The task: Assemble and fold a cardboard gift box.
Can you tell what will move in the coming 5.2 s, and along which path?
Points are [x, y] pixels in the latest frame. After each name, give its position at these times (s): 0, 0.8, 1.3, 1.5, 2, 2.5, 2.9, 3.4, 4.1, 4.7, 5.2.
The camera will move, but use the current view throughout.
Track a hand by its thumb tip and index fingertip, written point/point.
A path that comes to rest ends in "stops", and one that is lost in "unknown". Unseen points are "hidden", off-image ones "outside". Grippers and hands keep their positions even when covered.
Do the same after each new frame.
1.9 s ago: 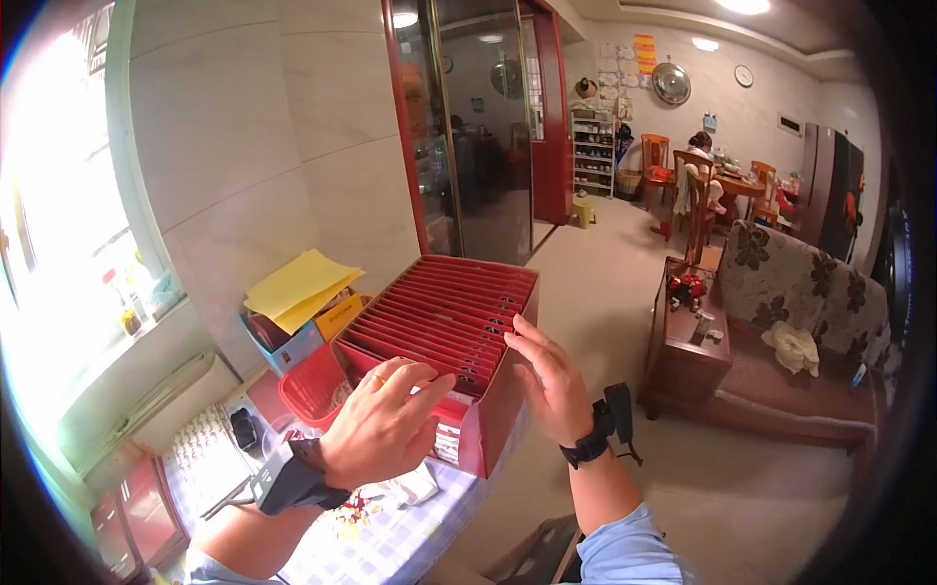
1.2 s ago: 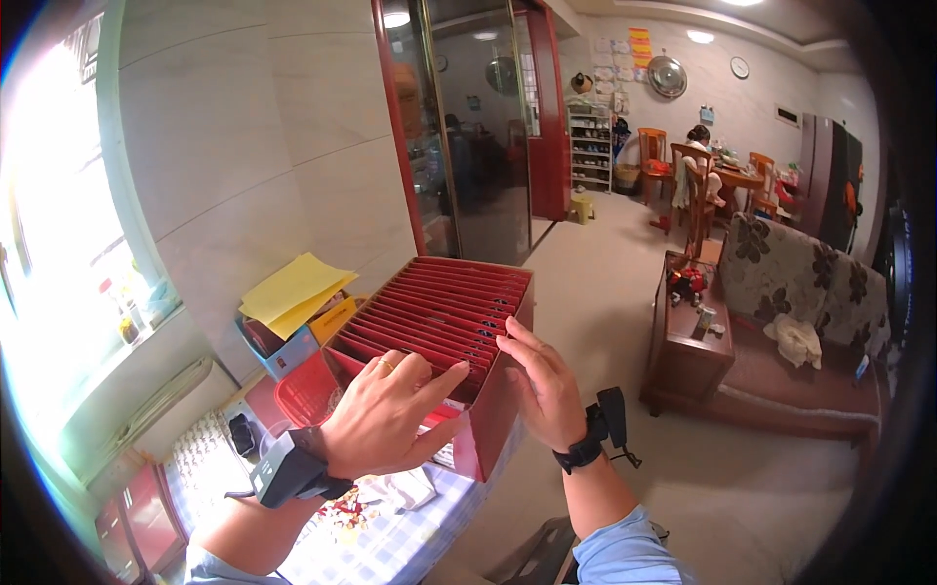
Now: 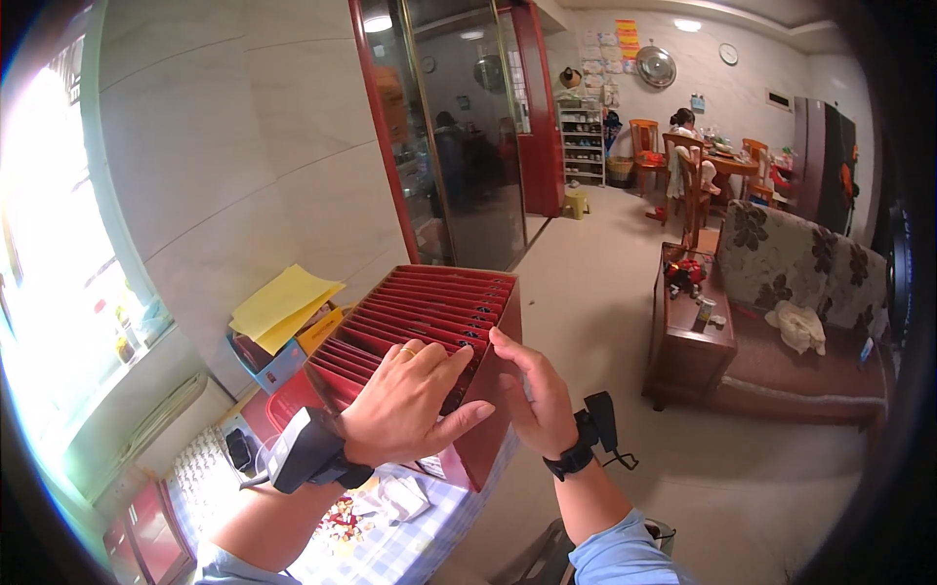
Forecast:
left hand: [489, 412]/[462, 349] [486, 412]/[458, 376] [502, 366]/[470, 308] [503, 364]/[472, 317] [496, 364]/[463, 340] [510, 340]/[477, 286] [519, 331]/[483, 284] [515, 332]/[477, 308] stops
right hand: [505, 377]/[500, 340] [513, 377]/[510, 349] [526, 384]/[522, 362] [526, 390]/[523, 367] [527, 396]/[523, 372] [524, 400]/[521, 374] [530, 401]/[525, 375] [529, 406]/[526, 382] [522, 417]/[520, 392] [520, 422]/[518, 403] [518, 426]/[518, 406]

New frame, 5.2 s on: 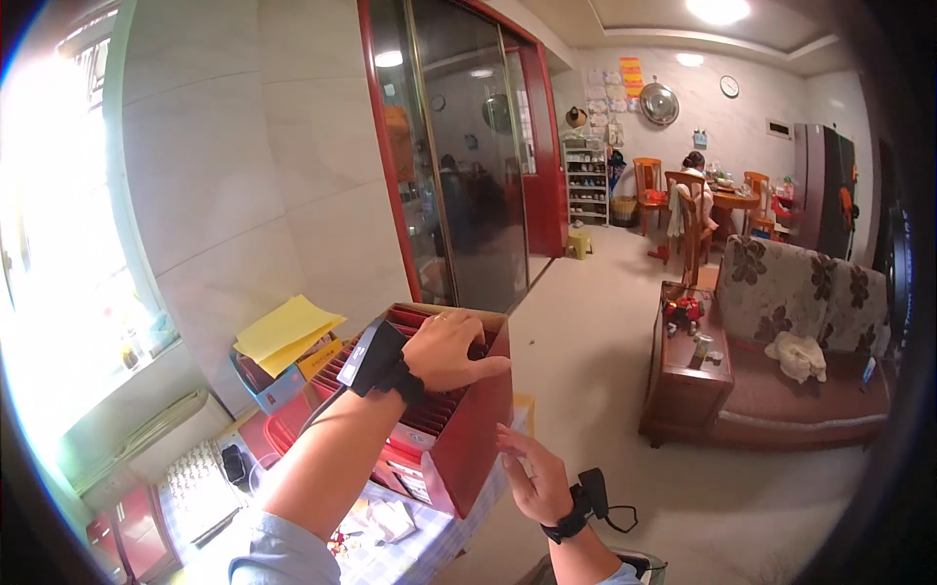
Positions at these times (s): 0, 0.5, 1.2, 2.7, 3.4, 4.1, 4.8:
left hand: [505, 365]/[471, 347] [406, 339]/[389, 293] [411, 469]/[404, 409] [435, 453]/[427, 421] [453, 436]/[447, 379] [461, 434]/[452, 395] [479, 412]/[461, 354]
right hand: [502, 457]/[503, 438] [504, 450]/[507, 431] [478, 436]/[484, 401] [474, 460]/[478, 433] [477, 460]/[482, 435] [482, 465]/[487, 440] [482, 468]/[487, 443]

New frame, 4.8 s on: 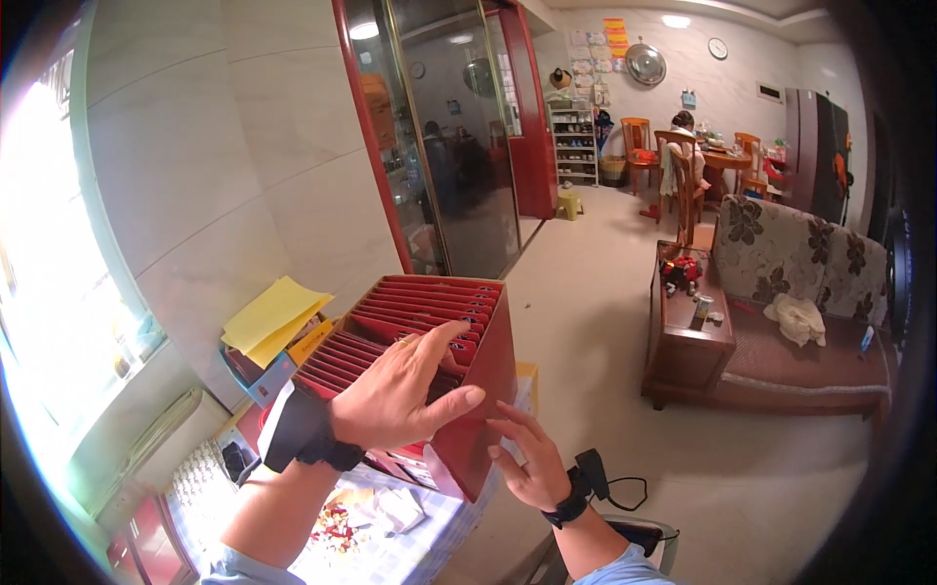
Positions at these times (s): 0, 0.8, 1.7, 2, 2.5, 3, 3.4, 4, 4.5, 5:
red display box filled with card wallets: [417, 374] [417, 374] [417, 374] [417, 374] [417, 374] [417, 374] [417, 374] [417, 374] [445, 388] [503, 387]
left hand: [483, 396]/[458, 328] [496, 382]/[456, 353] [508, 353]/[470, 291] [513, 349]/[474, 290] [513, 349]/[475, 294] [508, 348]/[470, 319] [510, 340]/[471, 316] [301, 339]/[287, 321] [328, 375]/[340, 355] [379, 383]/[389, 339]
right hand: [489, 449]/[492, 423] [496, 450]/[499, 426] [497, 454]/[501, 430] [498, 455]/[501, 430] [496, 456]/[500, 432] [492, 460]/[496, 436] [490, 463]/[494, 439] [525, 406]/[525, 387] [529, 395]/[511, 391] [575, 382]/[550, 371]

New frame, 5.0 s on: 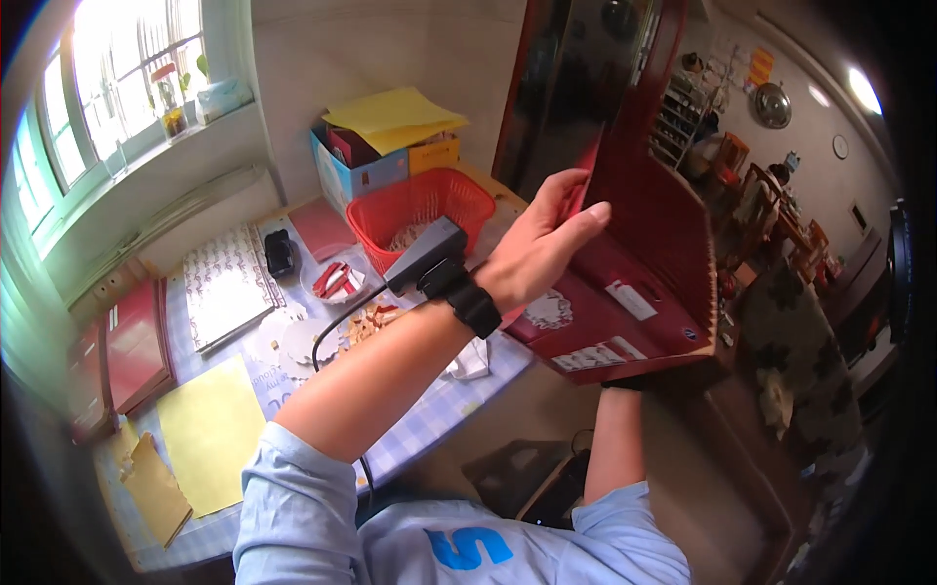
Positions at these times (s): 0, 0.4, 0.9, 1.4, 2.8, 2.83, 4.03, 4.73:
red display box filled with card wallets: [622, 271] [714, 322] [664, 356] [625, 367] [524, 363] [522, 362] [498, 330] [488, 321]
left hand: [600, 202]/[585, 175] [694, 314]/[678, 243] [637, 304]/[638, 305] [602, 330]/[600, 333] [486, 353]/[488, 355] [483, 354]/[484, 357] [475, 355]/[453, 349] [477, 342]/[454, 345]
right hand: [649, 304]/[631, 285] [723, 352]/[711, 327] [688, 404]/[681, 383] [661, 398]/[650, 390] [557, 354]/[551, 364] [555, 353]/[548, 362] [519, 327]/[510, 333] [513, 350]/[507, 349]

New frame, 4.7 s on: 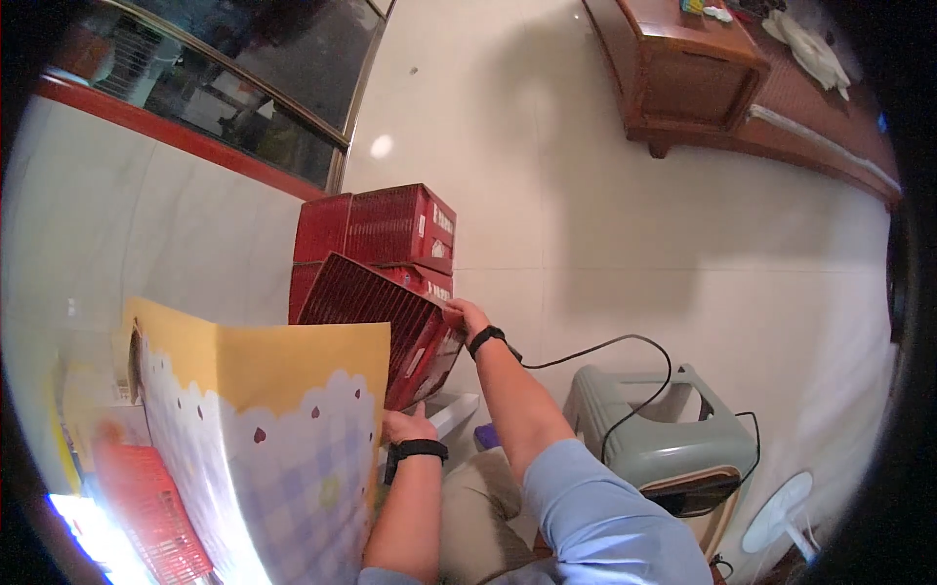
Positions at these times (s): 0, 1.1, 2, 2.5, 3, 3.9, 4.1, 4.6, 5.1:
red display box filled with card wallets: [384, 317] [341, 279] hidden hidden hidden hidden hidden hidden hidden
left hand: [376, 397]/[371, 405] [400, 379]/[402, 380] [628, 552]/[644, 519] unknown
right hand: [451, 298]/[446, 302] [402, 318]/[407, 319] [68, 445]/[74, 406] outside outside outside outside outside outside

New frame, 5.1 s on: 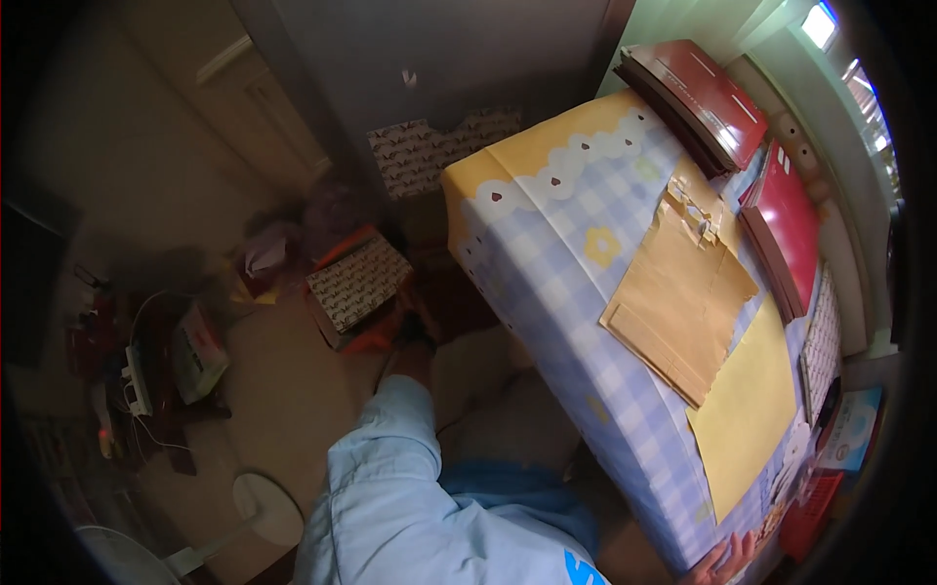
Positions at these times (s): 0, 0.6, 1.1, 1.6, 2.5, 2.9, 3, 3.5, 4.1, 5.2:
flat red and brown cardboard box blank: [451, 292] [451, 292] [451, 292] [461, 301] [437, 329] [266, 365] [215, 343] hidden outside hidden
left hand: [432, 315]/[422, 295] [435, 334]/[423, 301] [436, 326]/[429, 302] [441, 326]/[437, 304] [404, 342]/[403, 331] [207, 343]/[203, 324] [162, 353]/[155, 330] unknown

